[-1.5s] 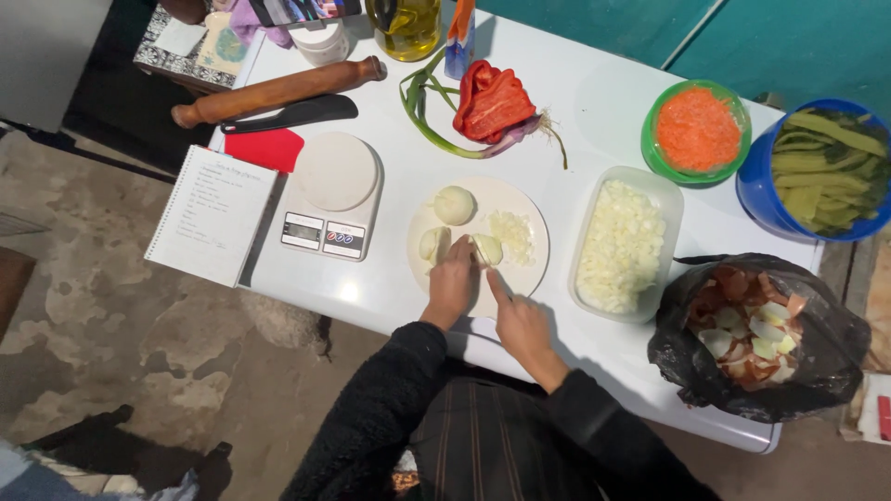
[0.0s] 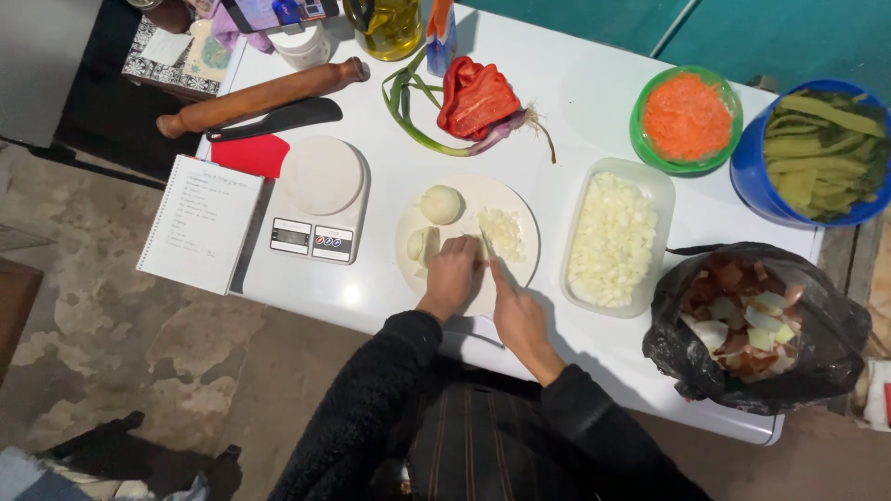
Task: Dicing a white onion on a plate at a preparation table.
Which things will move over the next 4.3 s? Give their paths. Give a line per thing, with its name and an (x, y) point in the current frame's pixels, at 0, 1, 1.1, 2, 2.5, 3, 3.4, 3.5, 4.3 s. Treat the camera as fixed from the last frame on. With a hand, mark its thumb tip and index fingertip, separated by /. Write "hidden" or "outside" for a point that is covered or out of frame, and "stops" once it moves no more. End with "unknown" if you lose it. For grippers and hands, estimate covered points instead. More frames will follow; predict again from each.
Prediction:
right hand: (501, 293)/(497, 258) (514, 309)/(498, 270) (519, 313)/(505, 276) (505, 307)/(494, 268) (512, 314)/(496, 273) (499, 304)/(482, 264) (508, 312)/(498, 277) (503, 311)/(493, 271) (509, 314)/(500, 277)

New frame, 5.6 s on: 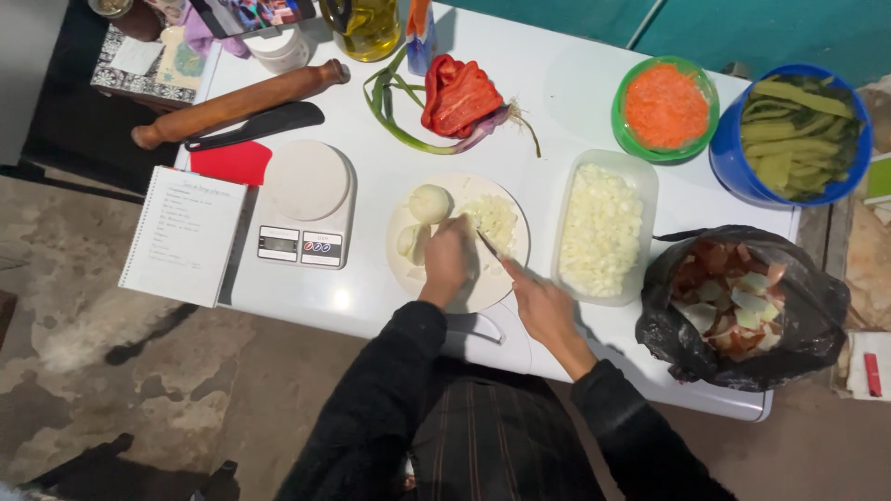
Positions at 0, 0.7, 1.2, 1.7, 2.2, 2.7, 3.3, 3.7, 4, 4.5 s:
blue-handled knife: (496, 252) (496, 268) (507, 268) (505, 273) (499, 274) (489, 277) (489, 282) (496, 276) (480, 261) (478, 255)
left hand: (459, 241)/(465, 216) (408, 255)/(416, 219) (410, 259)/(423, 219) (426, 278)/(428, 264) (472, 263)/(467, 246) (466, 268)/(477, 260) (470, 267)/(471, 262) (464, 257)/(455, 259) (463, 257)/(460, 256) (462, 253)/(459, 253)
right hand: (517, 285)/(504, 257) (519, 298)/(507, 269) (527, 300)/(514, 274) (518, 302)/(523, 265) (516, 312)/(508, 279) (508, 316)/(497, 281) (512, 327)/(496, 284) (515, 321)/(502, 283) (499, 311)/(487, 268) (496, 307)/(485, 261)

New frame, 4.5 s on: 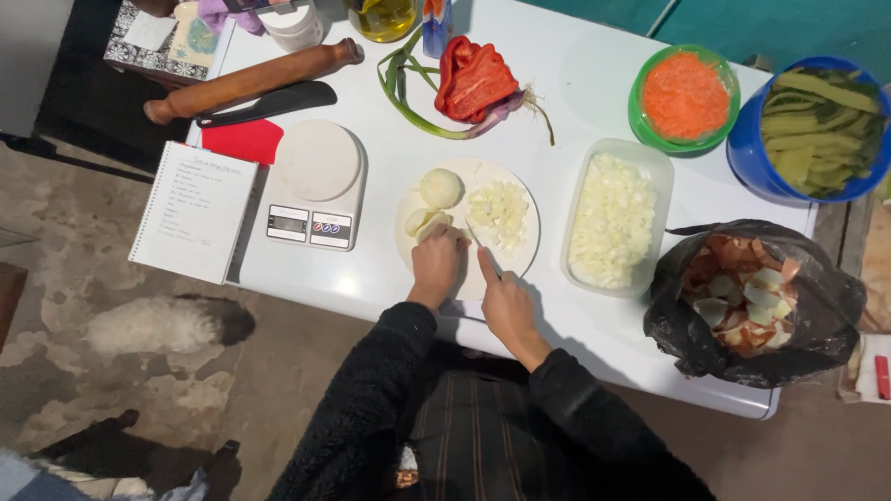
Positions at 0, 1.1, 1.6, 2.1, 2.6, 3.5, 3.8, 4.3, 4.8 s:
blue-handled knife: (479, 244) (471, 253) (496, 259) (497, 248) (489, 258) (504, 206) (501, 195) (502, 192) (495, 195)
white onion half: (434, 224) (434, 224) (434, 224) (441, 226) (445, 252) (477, 229) (475, 232) (472, 234) (470, 239)
left hand: (463, 242)/(460, 241) (457, 245)/(457, 243) (458, 238)/(459, 233) (434, 244)/(438, 212) (444, 266)/(456, 252) (474, 231)/(472, 223) (470, 230)/(470, 220) (462, 228)/(471, 221) (457, 232)/(468, 220)
right hand: (497, 296)/(486, 250) (492, 299)/(477, 256) (510, 301)/(500, 267) (512, 286)/(504, 254) (506, 293)/(497, 262) (498, 229)/(499, 226) (501, 227)/(497, 219) (498, 223)/(492, 220) (495, 229)/(486, 222)

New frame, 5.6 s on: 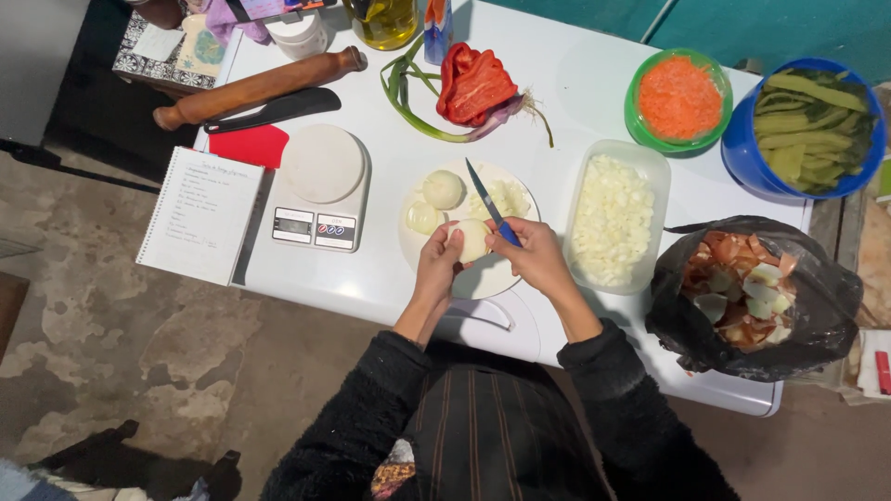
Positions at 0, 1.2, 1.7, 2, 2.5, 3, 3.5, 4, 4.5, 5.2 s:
blue-handled knife: (491, 206) (502, 209) (513, 203) (514, 208) (495, 218) (548, 237) (685, 328) (597, 268) (511, 216) (532, 228)
white onion half: (469, 239) (479, 243) (485, 251) (484, 248) (482, 247) (470, 245) (472, 248) (471, 237) (479, 252) (477, 238)
outer onion layer: hidden hidden hidden hidden hidden (515, 238) (698, 273) (734, 251) stops
left hand: (457, 230)/(464, 223) (480, 236)/(469, 228) (477, 238)/(486, 234) (475, 236)/(486, 231) (487, 242)/(478, 221) (460, 234)/(481, 221) (468, 235)/(475, 241) (463, 243)/(473, 235) (474, 263)/(491, 256) (477, 244)/(468, 222)
right hand: (487, 238)/(486, 232) (502, 237)/(504, 229) (509, 238)/(508, 234) (505, 235)/(502, 238) (498, 247)/(505, 235) (533, 234)/(530, 234) (703, 297)/(721, 290) (612, 286)/(605, 271) (498, 244)/(499, 220) (511, 230)/(502, 228)

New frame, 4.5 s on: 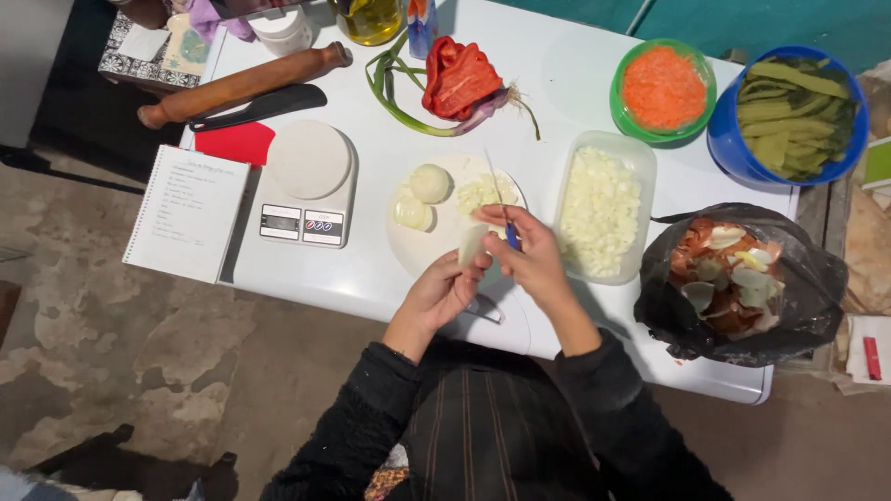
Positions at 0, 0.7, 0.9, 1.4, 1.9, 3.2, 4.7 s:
blue-handled knife: (503, 206) (525, 218) (518, 220) (529, 217) (525, 228) (551, 214) (483, 237)
white onion half: (472, 244) (470, 230) (482, 240) (477, 226) (479, 231) (496, 223) (456, 268)
left hand: (467, 255)/(484, 248) (470, 236)/(460, 213) (476, 253)/(487, 232) (462, 236)/(464, 225) (462, 236)/(463, 226) (461, 229)/(465, 216) (401, 243)/(409, 241)
right hand: (490, 234)/(491, 210) (503, 221)/(495, 219) (504, 220)/(488, 224) (506, 222)/(498, 217) (503, 231)/(498, 227) (517, 227)/(518, 216) (481, 260)/(487, 257)

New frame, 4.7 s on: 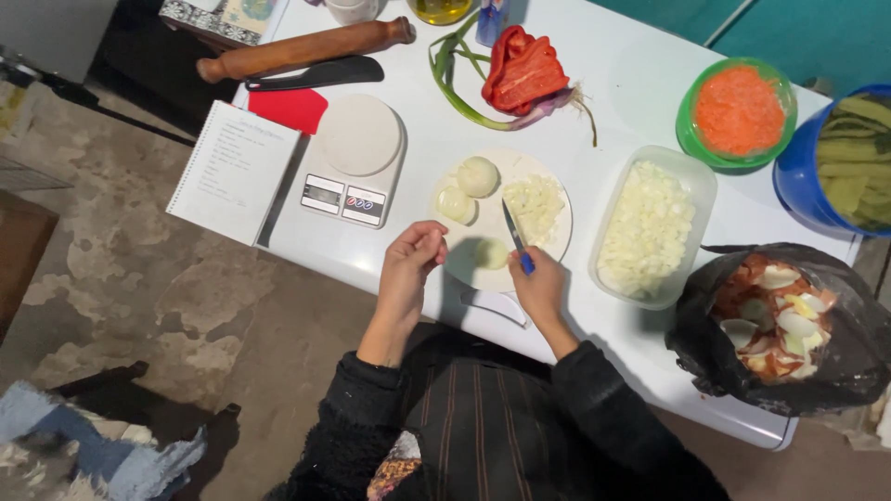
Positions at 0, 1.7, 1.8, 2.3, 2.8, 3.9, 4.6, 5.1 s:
blue-handled knife: (517, 237) (530, 273) (527, 271) (525, 255) (542, 252) (561, 258) (551, 266) (563, 268)
left hand: (438, 234)/(446, 233) outside outside outside (284, 222)/(292, 204) (363, 267)/(360, 259) (373, 272)/(373, 252) (387, 262)/(377, 249)
right hand: (511, 260)/(517, 258) (518, 294)/(523, 289) (516, 292)/(521, 287) (516, 274)/(520, 271) (538, 275)/(538, 267) (563, 291)/(568, 268) (558, 296)/(559, 278) (563, 296)/(570, 263)

